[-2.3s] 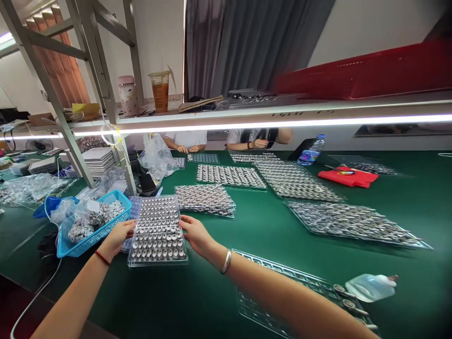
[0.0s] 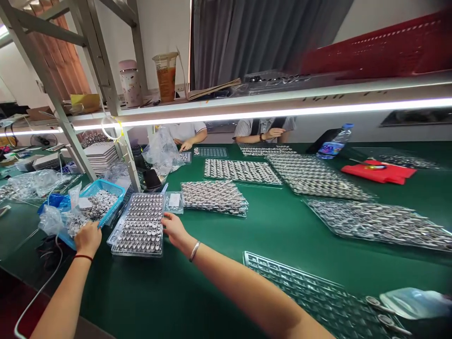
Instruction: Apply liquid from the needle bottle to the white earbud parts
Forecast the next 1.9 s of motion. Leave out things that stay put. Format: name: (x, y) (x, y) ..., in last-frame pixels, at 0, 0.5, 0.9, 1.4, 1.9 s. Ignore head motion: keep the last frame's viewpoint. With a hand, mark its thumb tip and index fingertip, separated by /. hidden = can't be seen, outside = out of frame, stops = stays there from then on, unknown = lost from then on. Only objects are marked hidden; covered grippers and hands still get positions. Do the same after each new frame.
clear tray of round silver parts: (142, 224) (139, 220) (138, 219) (135, 222) (130, 221)
left hand: (103, 228)/(98, 226) (111, 218)/(110, 217) (109, 249)/(111, 248) (121, 247)/(121, 238) (114, 244)/(116, 237)

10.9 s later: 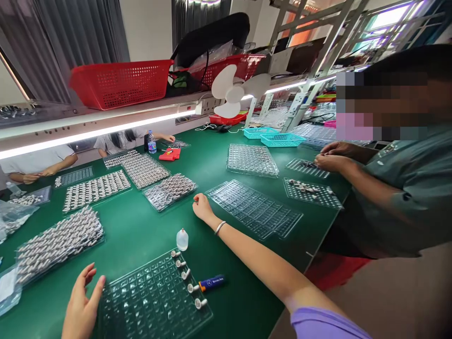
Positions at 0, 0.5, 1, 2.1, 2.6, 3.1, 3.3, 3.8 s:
clear tray of white earbud parts: (170, 191) (171, 192) hidden (161, 205) (160, 210) (151, 227) (149, 232) (149, 232)
clear tray with five earbud parts: (153, 299) (153, 299) (153, 299) (153, 299) (153, 299) (153, 299) (153, 299) (152, 312)
left hand: (104, 272)/(96, 263) (151, 203)/(151, 205) unknown
right hand: (190, 200)/(192, 196) (191, 179)/(193, 177) unknown

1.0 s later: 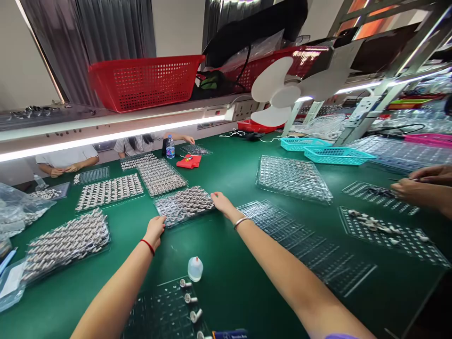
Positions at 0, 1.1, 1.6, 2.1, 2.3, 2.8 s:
clear tray of white earbud parts: hidden (174, 216) (171, 223) (159, 242) (157, 248) (157, 248)
clear tray with five earbud parts: (164, 313) (164, 313) (164, 313) (164, 313) (164, 313) outside

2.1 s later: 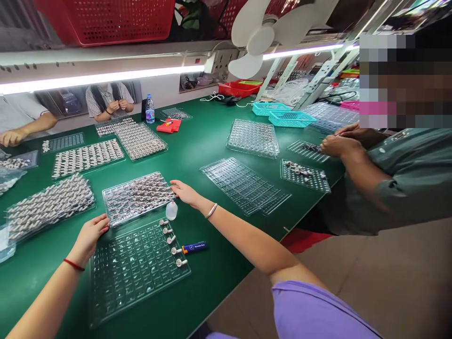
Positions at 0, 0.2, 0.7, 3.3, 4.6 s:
stack of filled earbud trays: (51, 205) (51, 205) (51, 205) (48, 215) hidden
left hand: (109, 218)/(110, 215) (104, 226)/(101, 218) (94, 296)/(91, 284) unknown
right hand: (168, 186)/(168, 184) (177, 185)/(177, 182) (180, 240)/(174, 245) (80, 190)/(84, 191) unknown

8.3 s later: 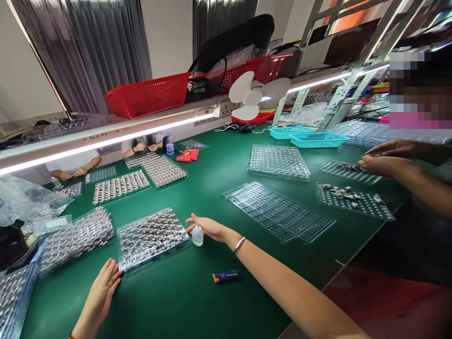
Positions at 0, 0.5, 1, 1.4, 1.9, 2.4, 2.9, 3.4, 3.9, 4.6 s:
translucent needle bottle: (198, 235) (198, 234) (204, 224) (222, 258) (211, 227) (204, 222) stops
right hand: (189, 214)/(185, 223) (199, 246)/(190, 229) (199, 230)/(198, 224) (221, 263)/(211, 266) (206, 229)/(204, 230) (197, 225)/(198, 226) (199, 225)/(201, 229) stops

